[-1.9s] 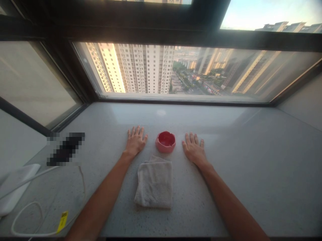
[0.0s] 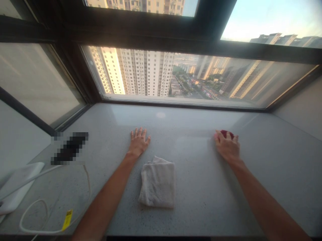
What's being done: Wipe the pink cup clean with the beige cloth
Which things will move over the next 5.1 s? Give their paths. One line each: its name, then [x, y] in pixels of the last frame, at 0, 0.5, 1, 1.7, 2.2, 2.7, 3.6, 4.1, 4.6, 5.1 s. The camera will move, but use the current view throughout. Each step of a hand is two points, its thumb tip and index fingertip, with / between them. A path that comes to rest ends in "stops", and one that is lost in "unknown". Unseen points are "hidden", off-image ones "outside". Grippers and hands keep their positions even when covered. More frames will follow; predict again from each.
pink faceted cup: [226, 139] [228, 140] [228, 140] [228, 140] [228, 140] [226, 139] [114, 135] stops
beige cloth: [158, 183] [182, 167] [262, 178] [262, 178] [262, 178] [262, 178] [262, 178] [193, 181] [92, 184] [92, 184]
right hand: [218, 136]/[218, 130] [172, 184]/[171, 165] [206, 159]/[207, 147] [179, 142]/[179, 135] [178, 143]/[178, 136] [221, 134]/[229, 133] [165, 137]/[165, 126] unknown

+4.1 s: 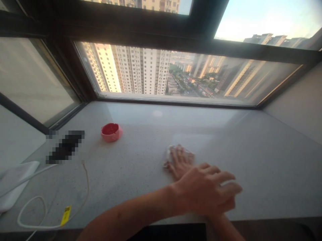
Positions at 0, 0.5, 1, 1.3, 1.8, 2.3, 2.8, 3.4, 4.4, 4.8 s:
pink faceted cup: [111, 133] [111, 133] [111, 133] [111, 133] [111, 133] [129, 132] [166, 141] stops
beige cloth: [187, 173] [90, 179] [90, 179] [90, 179] [90, 179] [90, 179] [90, 179] [172, 178] [173, 181] [172, 198]
left hand: [233, 196]/[234, 189] [180, 149]/[185, 143] [147, 138]/[144, 131] [146, 138]/[144, 131] [138, 131]/[139, 126] [135, 130]/[125, 125] [150, 144]/[144, 131] [197, 196]/[196, 172] [147, 139]/[145, 132] [147, 140]/[145, 132]

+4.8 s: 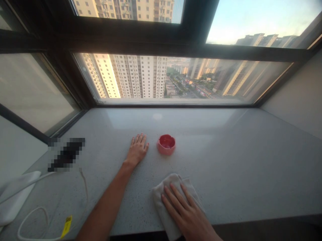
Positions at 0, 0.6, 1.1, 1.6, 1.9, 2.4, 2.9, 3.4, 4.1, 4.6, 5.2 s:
pink faceted cup: [166, 145] [166, 145] [166, 147] [165, 149] [163, 152] [165, 156] [164, 156] [165, 158] [165, 156] stops
beige cloth: [175, 203] [187, 130] [165, 142] [174, 144] [173, 147] [173, 148] [174, 149] hidden hidden [171, 167] [174, 147]
left hand: [147, 144]/[145, 136] [147, 143]/[146, 135] [147, 144]/[146, 136] [170, 158]/[165, 139] [160, 150]/[160, 140] [168, 166]/[166, 148] [161, 160]/[164, 146] [165, 166]/[164, 149] [163, 161]/[164, 141] [167, 172]/[170, 148] [168, 173]/[168, 149]
right hand: [169, 218]/[161, 197] [180, 139]/[181, 128] [163, 148]/[161, 146] [170, 140]/[166, 144] [171, 141]/[167, 147] [174, 142]/[170, 151] [173, 142]/[167, 152] [173, 143]/[168, 154] [174, 142]/[170, 151] [172, 140]/[165, 148] [177, 140]/[166, 149]

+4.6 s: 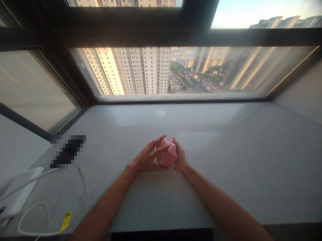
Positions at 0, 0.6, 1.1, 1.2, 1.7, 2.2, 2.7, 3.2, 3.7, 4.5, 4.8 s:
beige cloth: [172, 165] [175, 145] [175, 145] [174, 145] [175, 146] [175, 150] [172, 155] [174, 145] [175, 151] [176, 148] [175, 151]
left hand: [167, 170]/[170, 146] [168, 171]/[167, 147] [168, 172]/[166, 147] [168, 172]/[166, 147] [169, 172]/[166, 145] [168, 169]/[164, 141] [160, 153]/[168, 144] [169, 177]/[166, 143] [166, 163]/[166, 140] [168, 167]/[164, 142] [162, 155]/[163, 138]
right hand: [172, 138]/[165, 145] [177, 137]/[166, 147] [177, 138]/[168, 148] [177, 138]/[168, 149] [177, 139]/[171, 151] [176, 142]/[167, 151] [162, 155]/[167, 165] [173, 137]/[168, 146] [171, 150]/[167, 159] [173, 145]/[168, 154] [168, 148]/[169, 160]

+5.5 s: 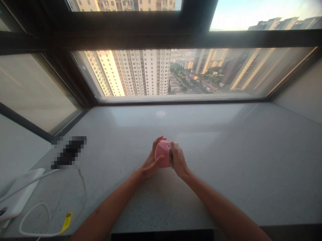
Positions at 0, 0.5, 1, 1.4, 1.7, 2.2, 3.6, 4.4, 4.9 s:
beige cloth: [176, 149] [174, 151] [172, 154] [174, 146] [175, 148] [175, 149] [173, 153] [176, 148] [175, 153]
left hand: [164, 159]/[163, 139] [161, 152]/[163, 139] [160, 152]/[165, 142] [168, 161]/[166, 142] [163, 154]/[164, 138] [162, 151]/[165, 138] [163, 153]/[166, 141] [170, 165]/[163, 137] [168, 166]/[163, 138]
right hand: [171, 142]/[168, 153] [169, 146]/[168, 157] [163, 152]/[166, 160] [175, 141]/[169, 152] [171, 143]/[169, 155] [169, 143]/[169, 156] [164, 150]/[168, 159] [176, 138]/[170, 153] [174, 142]/[170, 155]

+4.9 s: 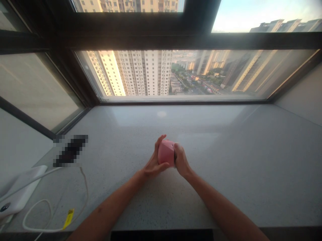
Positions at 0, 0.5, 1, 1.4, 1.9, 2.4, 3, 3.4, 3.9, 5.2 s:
beige cloth: [176, 153] [178, 143] [179, 144] stops
left hand: [168, 166]/[163, 137] [170, 172]/[170, 146] [168, 164]/[173, 149] [168, 164]/[172, 149] [170, 167]/[171, 145] [171, 170]/[169, 143] [172, 171]/[168, 142] [172, 166]/[167, 142] [171, 170]/[166, 138] [169, 164]/[168, 144]
right hand: [174, 142]/[171, 155] [177, 134]/[173, 150] [177, 134]/[173, 150] [177, 135]/[173, 150] [177, 136]/[171, 149] [176, 136]/[168, 148] [176, 137]/[172, 150] [175, 138]/[168, 149] [176, 137]/[170, 150] [178, 136]/[170, 148]

